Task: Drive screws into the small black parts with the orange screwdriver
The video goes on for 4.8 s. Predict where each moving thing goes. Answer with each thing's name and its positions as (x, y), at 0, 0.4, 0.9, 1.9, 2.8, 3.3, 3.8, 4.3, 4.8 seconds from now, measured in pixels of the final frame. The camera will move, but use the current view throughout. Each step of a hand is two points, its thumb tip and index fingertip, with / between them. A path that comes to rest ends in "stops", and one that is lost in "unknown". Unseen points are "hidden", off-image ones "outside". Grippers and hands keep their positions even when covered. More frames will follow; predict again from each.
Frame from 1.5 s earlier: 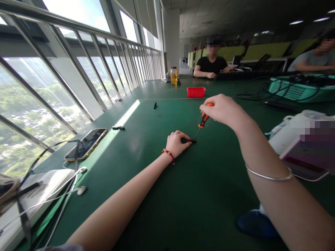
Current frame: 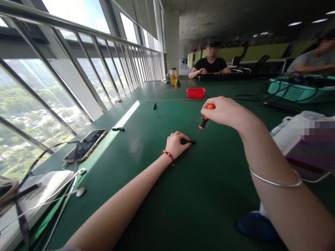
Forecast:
orange and black screwdriver: (204, 122) (203, 123) (200, 123) (199, 137) stops
right hand: (203, 112)/(203, 115) (200, 115)/(203, 116) (194, 119)/(199, 123) (198, 144)/(197, 142) (196, 142)/(195, 141) stops

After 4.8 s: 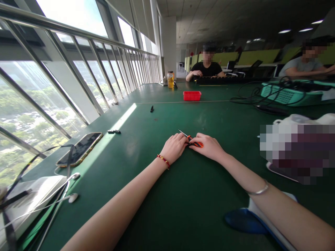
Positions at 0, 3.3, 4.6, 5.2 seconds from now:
orange and black screwdriver: (193, 140) (212, 133) (192, 138) (209, 130)
right hand: (191, 146)/(190, 144) (208, 141)/(211, 142) (192, 146)/(189, 140) (206, 128)/(211, 129)

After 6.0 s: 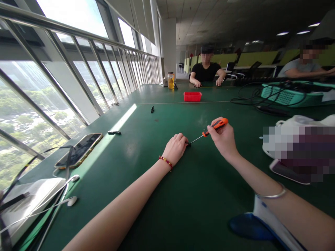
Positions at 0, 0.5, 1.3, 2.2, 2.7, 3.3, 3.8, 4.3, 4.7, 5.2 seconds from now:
orange and black screwdriver: (210, 131) (197, 124) (201, 125) (198, 124) (195, 125) (192, 138) (193, 137) (195, 137) (201, 134) (204, 134)
right hand: (207, 127)/(213, 130) (194, 122)/(198, 118) (198, 110)/(202, 120) (197, 115)/(198, 117) (189, 120)/(195, 125) (191, 147)/(190, 143) (193, 144)/(192, 142) (196, 144)/(194, 142) (202, 139)/(198, 136) (205, 139)/(200, 137)

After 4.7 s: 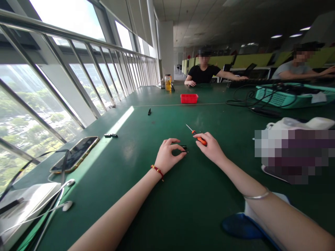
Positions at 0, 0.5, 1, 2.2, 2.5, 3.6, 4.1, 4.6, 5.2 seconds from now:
orange and black screwdriver: (197, 136) (199, 136) (199, 136) (199, 136) (199, 136) (204, 135) (204, 137) (202, 137) (199, 136)
small black plastic part: (183, 149) (179, 148) (125, 151) (122, 151) (133, 149) (182, 147) stops
left hand: (185, 152)/(184, 152) (182, 151)/(182, 151) (129, 152)/(126, 154) (127, 150)/(124, 149) (138, 149)/(135, 150) (182, 148)/(182, 149) (180, 150)/(179, 148) (180, 150)/(179, 150) (181, 149)/(182, 149)
right hand: (197, 142)/(194, 138) (201, 141)/(196, 139) (200, 141)/(196, 140) (201, 141)/(196, 140) (199, 142)/(195, 136) (202, 136)/(205, 134) (203, 134)/(205, 134) (201, 134)/(203, 135) (197, 130)/(201, 134)

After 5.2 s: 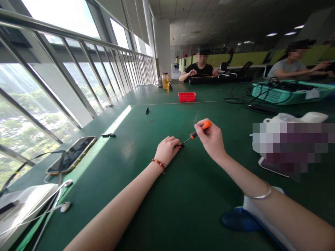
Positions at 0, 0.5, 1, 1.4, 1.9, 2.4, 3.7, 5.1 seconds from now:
orange and black screwdriver: (197, 132) (186, 127) (188, 125) (190, 126) (189, 126) (191, 127) (189, 126) (189, 126)
right hand: (194, 127)/(199, 131) (182, 115)/(190, 125) (184, 109)/(191, 120) (186, 111)/(190, 121) (187, 116)/(189, 115) (185, 113)/(191, 123) (186, 117)/(189, 117) (185, 119)/(190, 118)

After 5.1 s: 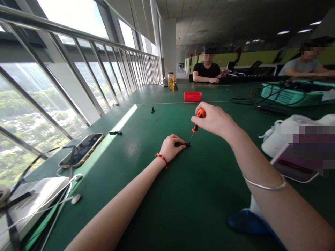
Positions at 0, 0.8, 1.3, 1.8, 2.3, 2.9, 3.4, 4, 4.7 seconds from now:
right hand: (193, 118)/(197, 118) (192, 113)/(198, 123) (196, 116)/(198, 121) (190, 116)/(193, 122) (191, 116)/(193, 122) (191, 116)/(194, 122) (194, 112)/(199, 122) (193, 113)/(196, 118) (186, 118)/(193, 119)

